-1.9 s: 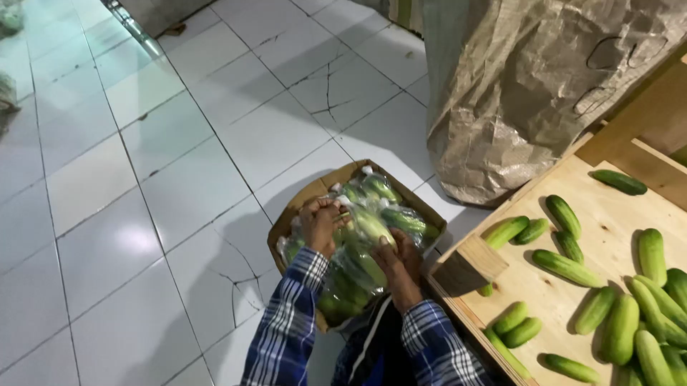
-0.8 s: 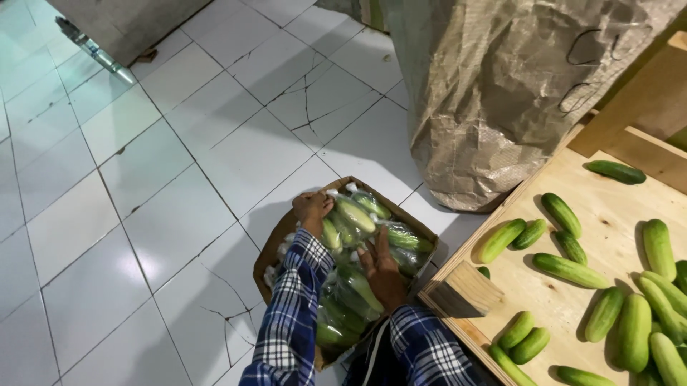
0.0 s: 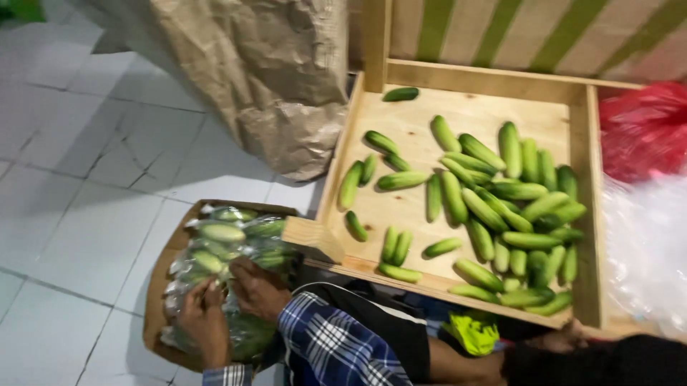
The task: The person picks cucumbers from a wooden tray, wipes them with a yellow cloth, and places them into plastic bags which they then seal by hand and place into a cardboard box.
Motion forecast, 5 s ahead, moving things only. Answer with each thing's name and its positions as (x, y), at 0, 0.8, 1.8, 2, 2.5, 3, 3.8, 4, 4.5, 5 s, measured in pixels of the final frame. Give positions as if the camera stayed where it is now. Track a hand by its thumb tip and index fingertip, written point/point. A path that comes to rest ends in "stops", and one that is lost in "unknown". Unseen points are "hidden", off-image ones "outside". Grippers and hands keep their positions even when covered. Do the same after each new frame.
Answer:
green cucumber: (479, 276) (479, 276) (479, 276) (484, 273) (469, 255) (460, 286) (468, 316) (488, 353) (485, 353) (504, 362)
neon yellow cloth: (472, 333) (472, 333) (472, 333) (472, 333) (457, 315) (510, 338) (516, 363) (573, 298) (551, 303) (534, 314)
left hand: (212, 286)/(209, 281) (379, 283)/(378, 275) (473, 286)/(490, 266) (481, 283)/(482, 267) (471, 258)/(470, 249) (447, 269)/(451, 248) (464, 324)/(466, 302) (477, 325)/(480, 301) (473, 322)/(482, 305) (494, 325)/(501, 301)
right hand: (231, 282)/(228, 268) (391, 282)/(389, 266) (480, 281)/(480, 263) (488, 282)/(496, 262) (460, 332)/(460, 322) (538, 342)/(519, 325) (545, 337)/(604, 343) (567, 339)/(587, 314) (554, 346)/(554, 321) (536, 353)/(546, 333)

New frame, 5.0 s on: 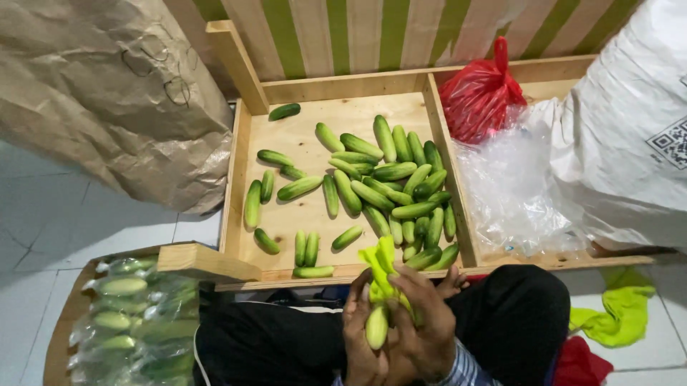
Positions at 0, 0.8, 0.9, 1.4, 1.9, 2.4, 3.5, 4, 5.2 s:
green cucumber: (378, 318) (381, 317) (379, 319) (373, 313) (368, 297) (363, 286) (346, 290) (351, 282) (448, 223)
neon yellow cloth: (383, 270) (392, 260) (387, 273) (375, 290) (367, 300) (353, 309) (374, 302) stops
left hand: (363, 291)/(372, 269) (365, 292)/(374, 271) (368, 294)/(369, 268) (363, 290)/(363, 273) (361, 293)/(361, 273) (364, 297)/(369, 275) (334, 276)/(347, 258) (343, 270)/(346, 253) (470, 207)/(462, 210)
right hand: (391, 302)/(392, 282) (403, 294)/(402, 276) (396, 305)/(396, 284) (391, 326)/(388, 306) (384, 331)/(383, 308) (373, 344)/(375, 322) (384, 295)/(381, 281) (482, 206)/(485, 207) (481, 225)/(484, 220)

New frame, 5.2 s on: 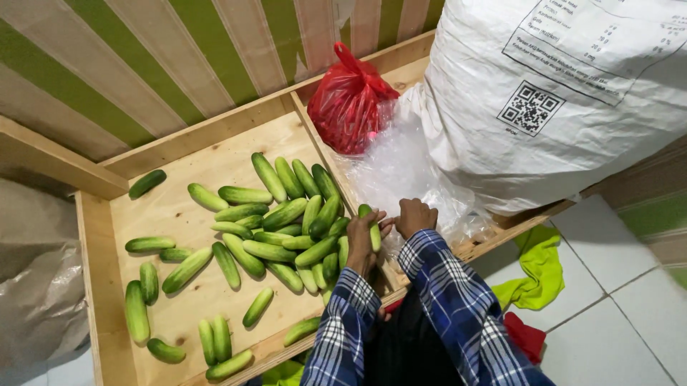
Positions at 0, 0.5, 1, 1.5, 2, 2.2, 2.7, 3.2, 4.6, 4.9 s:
green cucumber: (369, 227) (372, 228) (370, 227) (368, 229) (372, 220) (376, 229) (336, 238) (287, 282) (305, 308) (320, 331)
small clear plastic bag: hidden hidden hidden hidden (392, 212) (395, 209) (370, 212) (309, 247) (264, 337) (261, 360)
left hand: (381, 208)/(377, 211) (378, 212)/(375, 211) (384, 211)/(373, 208) (381, 215)/(374, 208) (377, 204)/(375, 197) (382, 213)/(380, 207) (331, 231)/(343, 209) (283, 267)/(290, 231) (253, 339)/(245, 333) (258, 371)/(241, 373)
right hand: (402, 217)/(404, 211) (397, 207)/(405, 205) (383, 206)/(377, 207) (419, 188)/(415, 186) (407, 182)/(401, 182) (416, 178)/(406, 179) (395, 192)/(386, 190) (340, 240)/(333, 230) (282, 329)/(275, 294) (295, 342)/(309, 326)

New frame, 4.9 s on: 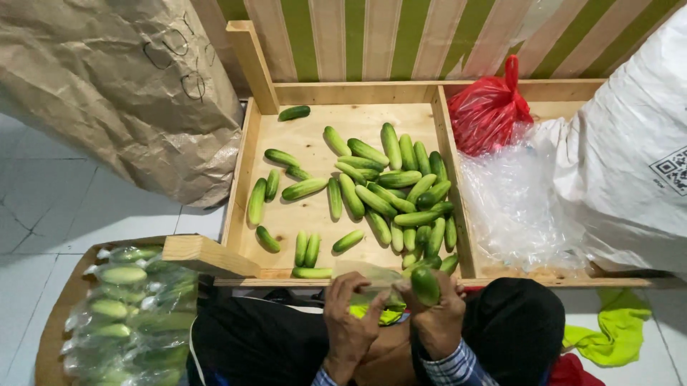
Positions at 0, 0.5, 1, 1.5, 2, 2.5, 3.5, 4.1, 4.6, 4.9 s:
green cucumber: (425, 285) (436, 296) (425, 297) (417, 290) (386, 294) (377, 289) (377, 285) (379, 280) stops
left hand: (382, 286)/(366, 282) (369, 299)/(368, 286) (370, 299)/(373, 290) (365, 293)/(362, 275) (365, 280)/(374, 270) (368, 268)/(378, 269) (363, 267)/(371, 263) (362, 262)/(362, 268) (366, 271)/(359, 262) (368, 272)/(362, 260)
right hand: (401, 285)/(416, 278) (404, 297)/(410, 286) (401, 296)/(416, 282) (419, 306)/(422, 272) (386, 308)/(382, 274) (398, 291)/(395, 289) (414, 261)/(406, 247) (403, 262)/(404, 256) (398, 261)/(402, 254) (397, 267)/(401, 258)

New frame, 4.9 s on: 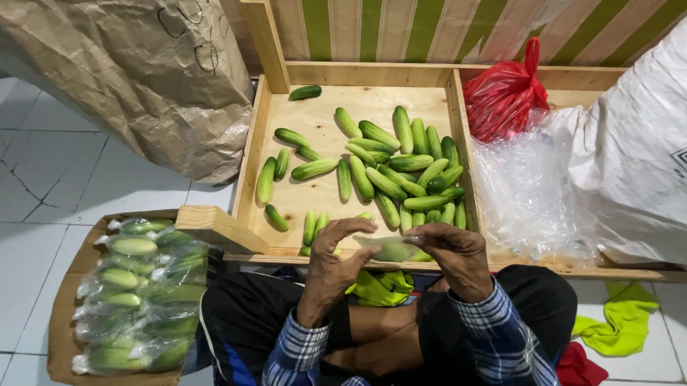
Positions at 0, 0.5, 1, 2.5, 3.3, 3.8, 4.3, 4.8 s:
small clear plastic bag: (391, 248) (394, 251) (390, 253) (404, 253) (403, 264) (406, 271) (400, 309) (393, 314)
left hand: (381, 243)/(376, 231) (396, 242)/(389, 235) (389, 240)/(388, 239) (395, 252)/(406, 245) (404, 260)/(403, 255) (407, 269)/(400, 259) (407, 301)/(405, 296) (397, 312)/(402, 310)
right hand: (409, 241)/(413, 232) (405, 242)/(406, 233) (403, 254)/(408, 245) (412, 249)/(421, 241) (416, 258)/(415, 251) (411, 273)/(412, 266) (417, 305)/(417, 278) (420, 316)/(403, 309)

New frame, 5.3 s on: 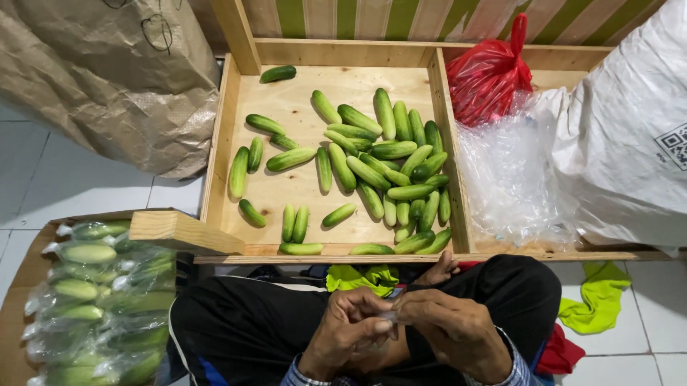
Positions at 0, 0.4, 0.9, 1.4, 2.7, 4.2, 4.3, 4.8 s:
green cucumber: hidden hidden hidden hidden (354, 247) (373, 246) hidden hidden
small clear plastic bag: (386, 320) (395, 323) (399, 336) (380, 309) (353, 260) (374, 243) (373, 245) (350, 250)
left hand: (390, 325)/(391, 313) (392, 328)/(395, 322) (393, 333)/(395, 328) (378, 307)/(390, 293) (351, 284)/(358, 286) (371, 246)/(368, 244) (368, 245)/(364, 240) (344, 247)/(344, 244)
right hand: (413, 319)/(397, 315) (418, 324)/(406, 319) (399, 339)/(394, 328) (400, 306)/(397, 296) (367, 313)/(364, 306) (376, 250)/(374, 246) (372, 245)/(369, 242) (352, 241)/(349, 237)

